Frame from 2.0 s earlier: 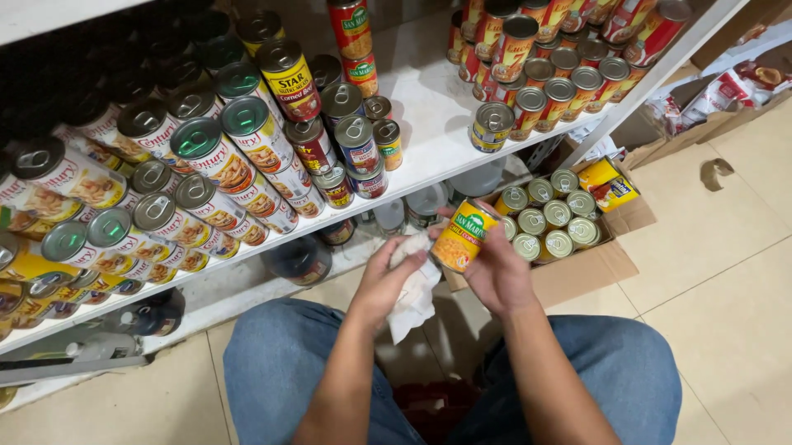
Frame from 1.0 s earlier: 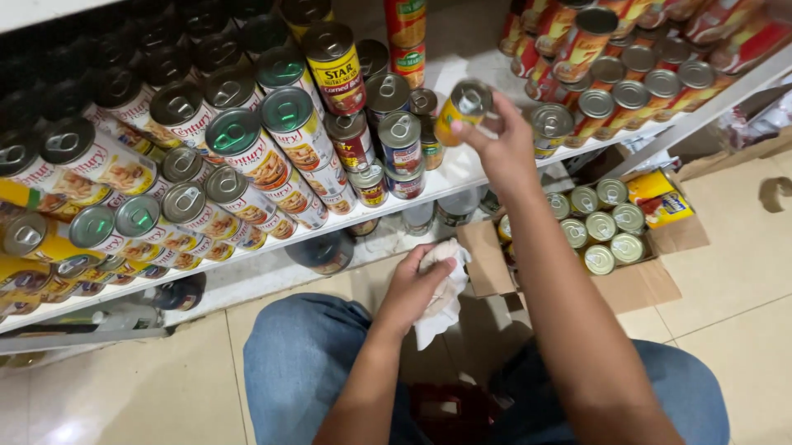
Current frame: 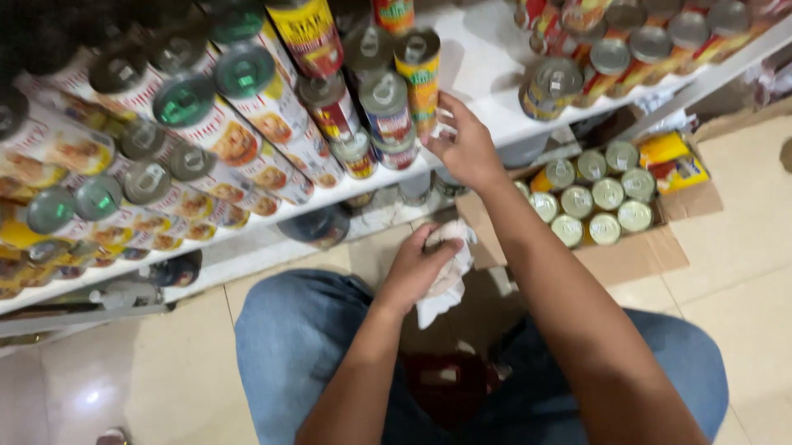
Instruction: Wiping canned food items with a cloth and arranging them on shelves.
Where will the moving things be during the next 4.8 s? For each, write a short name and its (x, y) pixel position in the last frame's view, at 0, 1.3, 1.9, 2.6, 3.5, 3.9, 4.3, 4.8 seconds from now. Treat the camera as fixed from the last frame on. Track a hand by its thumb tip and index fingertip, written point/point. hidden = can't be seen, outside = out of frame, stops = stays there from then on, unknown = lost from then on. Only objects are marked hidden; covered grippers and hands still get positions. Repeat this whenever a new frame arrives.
white wiping cloth: (445, 274) (451, 220) stops
left hand: (459, 242)/(454, 234) (455, 217)/(452, 209) stops

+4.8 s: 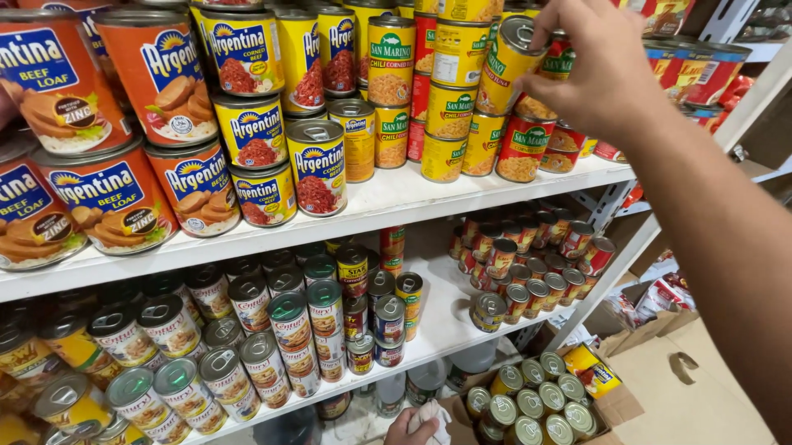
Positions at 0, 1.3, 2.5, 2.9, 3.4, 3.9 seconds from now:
white wiping cloth: (429, 420) (425, 416) (438, 400) (432, 403) (425, 416) (452, 415)
yellow San Marino can: (509, 67) (547, 103) (460, 409) (459, 415) (450, 419) (465, 407)
left hand: (434, 416)/(430, 412) (429, 412)/(425, 407) (449, 399)/(438, 383) (448, 403)/(434, 387) (431, 403)/(425, 396) (463, 416)/(449, 399)
right hand: (531, 86)/(548, 48) (542, 135)/(590, 125) (476, 395)/(456, 375) (472, 402)/(458, 381) (466, 412)/(455, 387) (480, 405)/(465, 381)

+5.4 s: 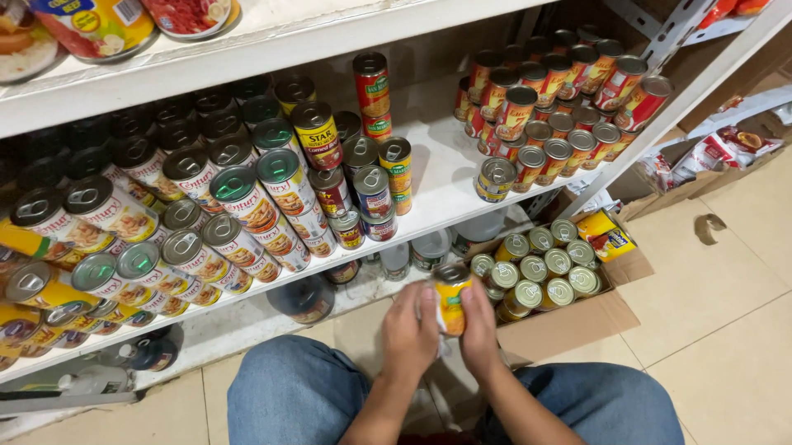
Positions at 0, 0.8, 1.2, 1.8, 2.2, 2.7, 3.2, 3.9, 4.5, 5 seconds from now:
white wiping cloth: (434, 315) (460, 316) (457, 283) (467, 293) (468, 287) (473, 295) (467, 276) (473, 306) (474, 299) (488, 300)
yellow San Marino can: (452, 299) (479, 280) (476, 285) (484, 290) (483, 285) (485, 277) (480, 288) (491, 276) (490, 281) (499, 271)
left hand: (426, 291)/(424, 282) (468, 305)/(454, 299) (472, 277)/(453, 275) (481, 289)/(461, 271) (484, 281)/(461, 264) (484, 292)/(462, 274) (479, 275)/(461, 254) (480, 298)/(466, 276) (485, 294)/(468, 269) (497, 301)/(481, 278)
right hand: (463, 292)/(447, 274) (507, 272)/(484, 263) (507, 273)/(475, 262) (510, 275)/(477, 261) (512, 277)/(476, 265) (509, 272)/(489, 259) (493, 278)/(478, 261) (515, 275)/(494, 257) (511, 278)/(501, 255) (529, 267)/(507, 253)

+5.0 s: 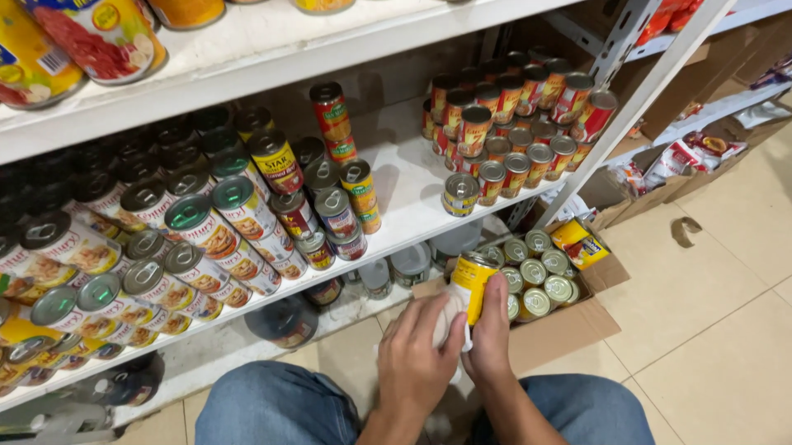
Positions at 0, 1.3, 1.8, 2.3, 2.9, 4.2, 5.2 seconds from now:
white wiping cloth: (453, 316) (455, 316) (459, 319) (468, 320) (462, 319) (467, 316) (465, 354)
yellow San Marino can: (470, 287) (468, 290) (473, 287) (484, 288) (472, 287) (474, 288) (485, 297)
left hand: (461, 317)/(445, 296) (465, 308)/(446, 282) (467, 311)/(448, 294) (469, 318)/(453, 291) (460, 308)/(443, 287) (468, 309)/(448, 279) (460, 322)/(453, 311)
right hand: (497, 281)/(477, 269) (489, 287)/(459, 276) (493, 280)/(482, 280) (500, 287)/(495, 276) (493, 287)/(482, 279) (504, 287)/(474, 279) (513, 288)/(470, 281)

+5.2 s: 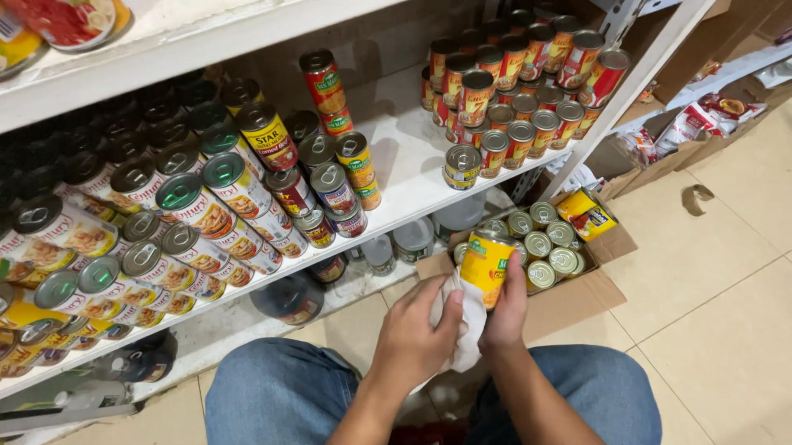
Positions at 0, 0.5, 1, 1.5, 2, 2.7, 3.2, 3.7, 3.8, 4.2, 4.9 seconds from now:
white wiping cloth: (464, 324) (431, 353) (421, 280) (410, 279) (425, 279) (417, 278) (420, 283) (404, 297) (414, 294) (416, 284) (406, 302)
yellow San Marino can: (485, 267) (479, 279) (445, 270) (440, 272) (439, 281) (433, 282) (436, 277) (446, 261) (443, 263) (437, 268) (435, 271)
left hand: (459, 293)/(452, 281) (442, 304)/(451, 303) (427, 297)/(429, 269) (415, 295)/(414, 269) (428, 285)/(429, 257) (421, 284)/(417, 261) (426, 285)/(429, 261) (411, 283)/(402, 264) (424, 295)/(421, 273) (426, 292)/(425, 271) (420, 310)/(422, 289)
right hand: (515, 259)/(470, 251) (514, 262)/(471, 243) (432, 294)/(449, 248) (426, 294)/(446, 250) (423, 300)/(439, 257) (425, 305)/(429, 261) (427, 294)/(435, 255) (476, 244)/(446, 244) (472, 246)/(438, 249) (461, 252)/(432, 254) (457, 254)/(425, 260)

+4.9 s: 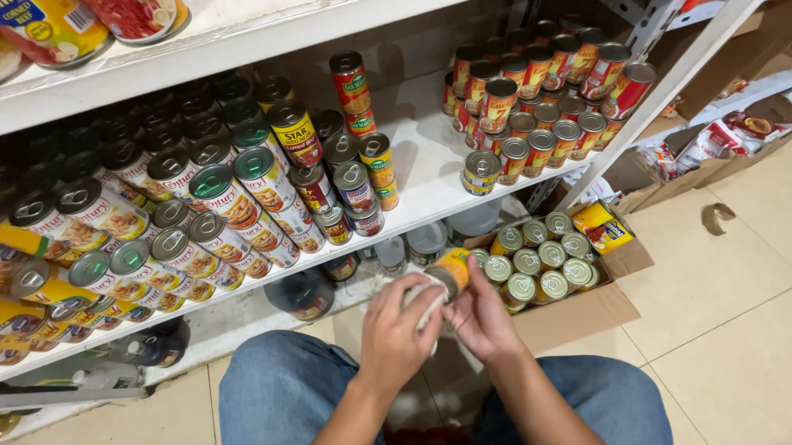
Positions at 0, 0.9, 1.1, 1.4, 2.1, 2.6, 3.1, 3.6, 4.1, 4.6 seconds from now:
white wiping cloth: (423, 300) (416, 318) (420, 316) (420, 316) (418, 315) (418, 317) (423, 324) (432, 326) (432, 329) (435, 332)
yellow San Marino can: (450, 273) (422, 100) (388, 89) (353, 101) (352, 103) (372, 91) (427, 129) (418, 151) (421, 150) (377, 84)
red San Marino can: (351, 83) (351, 83) (351, 83) hidden hidden hidden hidden (440, 137) (435, 145) (429, 155)
left hand: (436, 309)/(439, 288) (421, 304)/(422, 291) (423, 302)/(423, 290) (425, 302)/(426, 291) (426, 304)/(424, 294) (423, 304)/(423, 293) (432, 314)/(433, 300) (438, 324)/(440, 311) (440, 328)/(441, 320) (443, 330)/(444, 324)
right hand: (473, 257)/(441, 262) (414, 106)/(429, 89) (389, 85)/(392, 68) (347, 95)/(349, 90) (339, 117)/(345, 67) (379, 78)/(381, 48) (408, 144)/(431, 112) (406, 168)/(423, 130) (410, 172)/(425, 132) (380, 91)/(389, 50)

